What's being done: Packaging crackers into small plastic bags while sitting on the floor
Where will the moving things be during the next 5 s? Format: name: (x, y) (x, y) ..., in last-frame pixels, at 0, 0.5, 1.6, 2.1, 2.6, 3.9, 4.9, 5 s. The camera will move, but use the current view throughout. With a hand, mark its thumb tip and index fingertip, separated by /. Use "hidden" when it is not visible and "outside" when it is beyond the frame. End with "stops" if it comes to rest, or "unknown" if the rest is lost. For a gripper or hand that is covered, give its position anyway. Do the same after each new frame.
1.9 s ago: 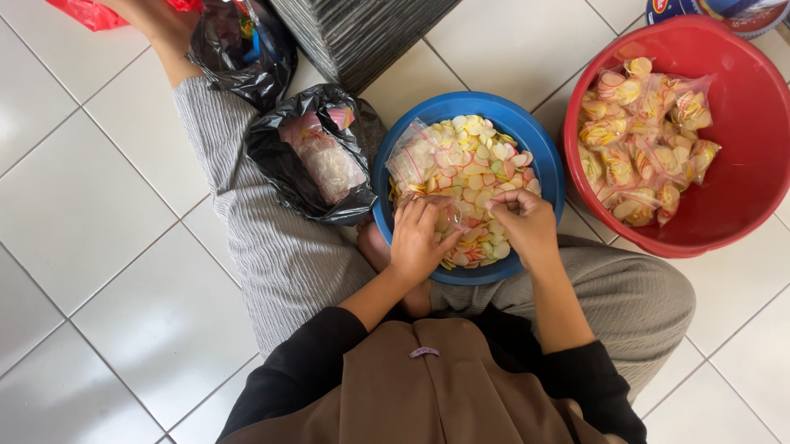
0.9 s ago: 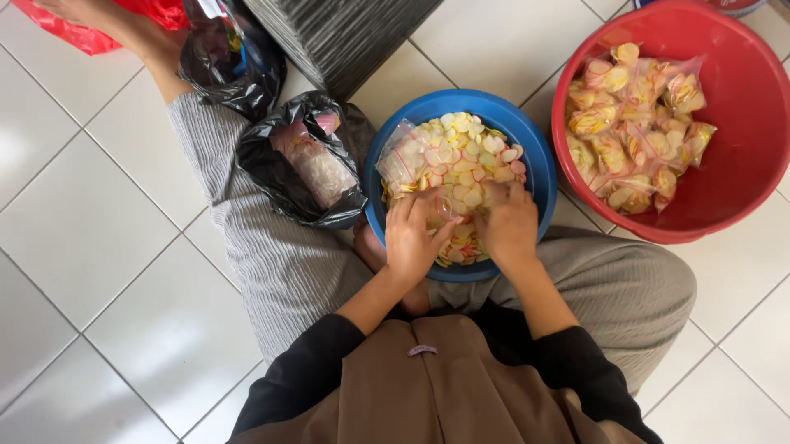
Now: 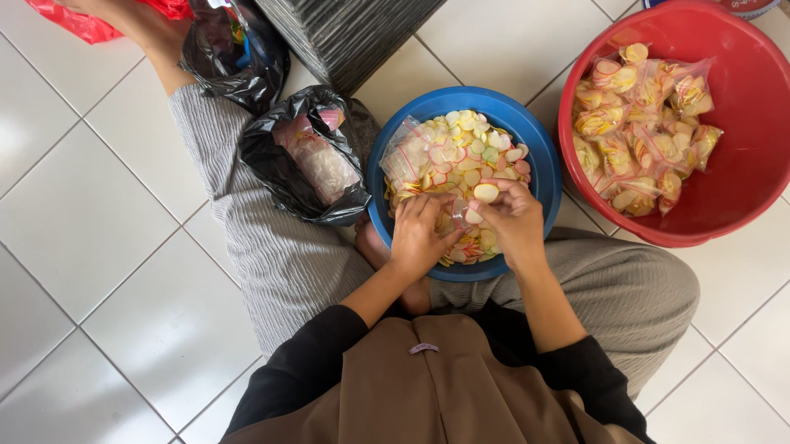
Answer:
small clear zip bag of crackers: (454, 213) (453, 213) (447, 213) (452, 215) (449, 201) (455, 217) (463, 218) (469, 219)
small stack of round crackers: (485, 194) (495, 187) (468, 207) (460, 212) hidden hidden hidden hidden
left hand: (462, 230)/(451, 204) (462, 232)/(452, 201) (462, 227)/(444, 199) (462, 229)/(447, 200) (468, 233)/(428, 184) (455, 209)/(451, 207) stops
right hand: (471, 203)/(485, 179) (480, 194)/(499, 172) (462, 223)/(465, 190) (464, 215)/(461, 203) (464, 209)/(466, 209) (462, 216)/(466, 208) (470, 219)/(475, 212) (476, 217)/(480, 211)

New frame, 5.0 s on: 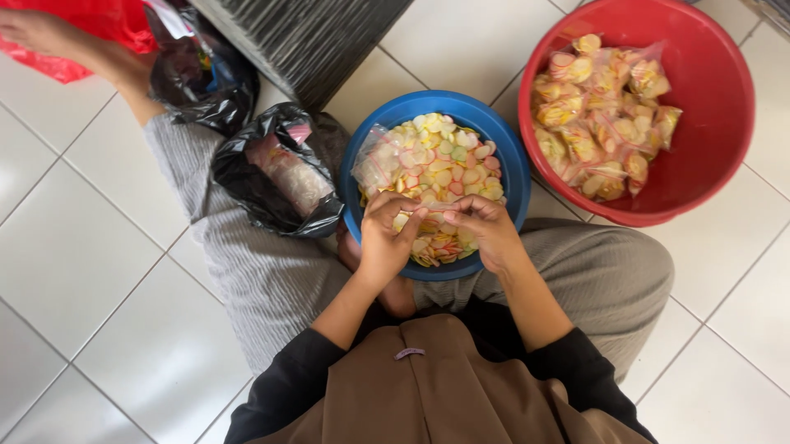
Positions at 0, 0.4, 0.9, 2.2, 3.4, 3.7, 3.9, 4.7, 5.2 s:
small clear zip bag of crackers: (433, 218) (441, 219) (598, 144) (635, 106) stops
small clear zip bag: hidden hidden hidden (414, 202) (408, 216) (418, 225) (422, 225) (427, 233) (388, 207)
left hand: (425, 211)/(418, 211) (436, 214)/(432, 214) (406, 210)/(409, 204) (395, 197)/(395, 185) (430, 218)/(399, 193) (431, 230)/(415, 198) (440, 236)/(424, 197) (430, 235)/(429, 209) (395, 217)/(382, 185)
right hand: (446, 216)/(450, 210) (450, 220)/(457, 216) (607, 160)/(604, 158) (436, 222)/(440, 201) (436, 236)/(432, 203) (430, 224)/(424, 218) (434, 224)/(434, 218) (426, 232)/(431, 229) (433, 210)/(431, 202)

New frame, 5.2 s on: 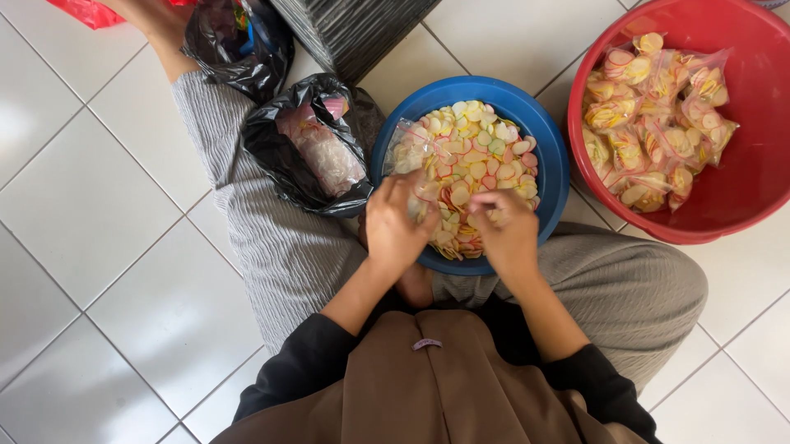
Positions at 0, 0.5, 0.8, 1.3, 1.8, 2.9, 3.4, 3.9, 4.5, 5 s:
small clear zip bag: (426, 197) (426, 199) (448, 207) (455, 214) stops
left hand: (432, 207)/(423, 174) (432, 211)/(421, 169) (451, 224)/(443, 199) (461, 225)/(453, 195) (467, 226)/(456, 199) (466, 226)/(454, 197) (460, 228)/(454, 195) stops
right hand: (472, 205)/(472, 196) (457, 230)/(455, 212) (496, 192)/(500, 167) (513, 182)/(509, 178) (503, 197)/(510, 176) (493, 200)/(485, 181) (472, 213)/(472, 208) (469, 204)/(471, 196) (463, 206)/(470, 196) (467, 200)/(471, 193)

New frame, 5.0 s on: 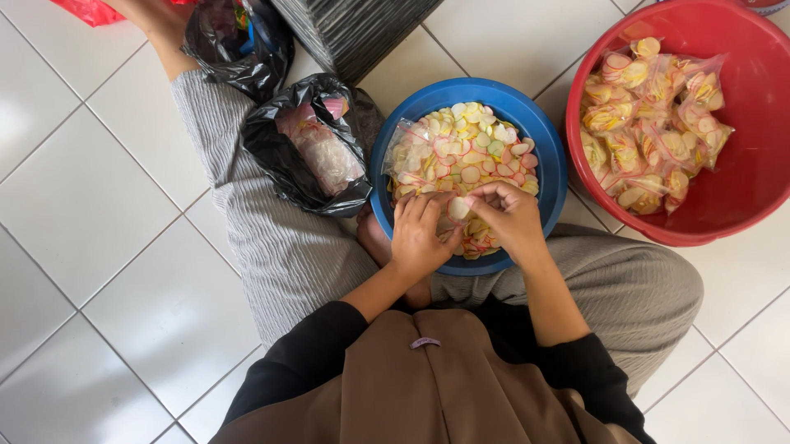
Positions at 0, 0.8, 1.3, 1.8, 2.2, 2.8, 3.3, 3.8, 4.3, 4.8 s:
right hand: (466, 200)/(470, 193) (494, 199)/(489, 190) (491, 204)/(487, 196) (485, 204)/(484, 196) (472, 207)/(474, 196) (482, 202)/(480, 190) (476, 206)/(480, 203) (475, 200)/(475, 195) (469, 212)/(469, 209) (462, 210)/(465, 205)

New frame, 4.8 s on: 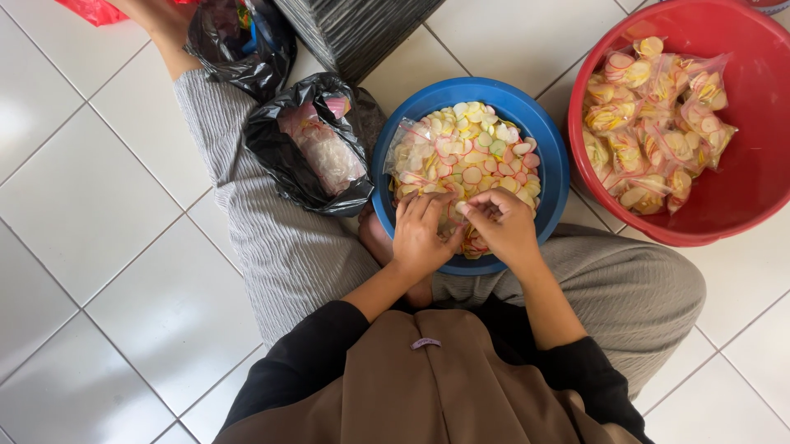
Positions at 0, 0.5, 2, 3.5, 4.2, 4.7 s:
left hand: (458, 226)/(456, 195) (462, 223)/(454, 196) (462, 224)/(456, 195) (466, 225)/(456, 196) (460, 219)/(444, 195) (478, 232)/(436, 183)
right hand: (464, 209)/(467, 204) (465, 205)/(469, 181) (463, 215)/(460, 207) (483, 196)/(483, 181) (456, 227)/(459, 220) (475, 206)/(473, 206)

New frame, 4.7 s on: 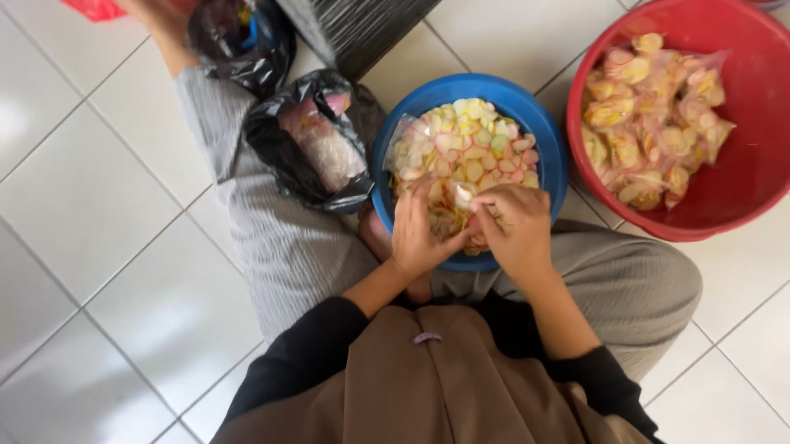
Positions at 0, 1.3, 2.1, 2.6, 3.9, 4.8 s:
small clear zip bag: (451, 212) (451, 216) (454, 217) (456, 215) (472, 197) (469, 219)
left hand: (477, 229)/(437, 180) (478, 229)/(450, 195) (472, 227)/(452, 201) (468, 228)/(451, 202) (477, 234)/(424, 175) (463, 209)/(461, 209)
right hand: (474, 203)/(473, 202) (488, 217)/(491, 212) (483, 205)/(485, 200) (477, 207)/(482, 201) (481, 202)/(487, 206) (479, 208)/(480, 203)

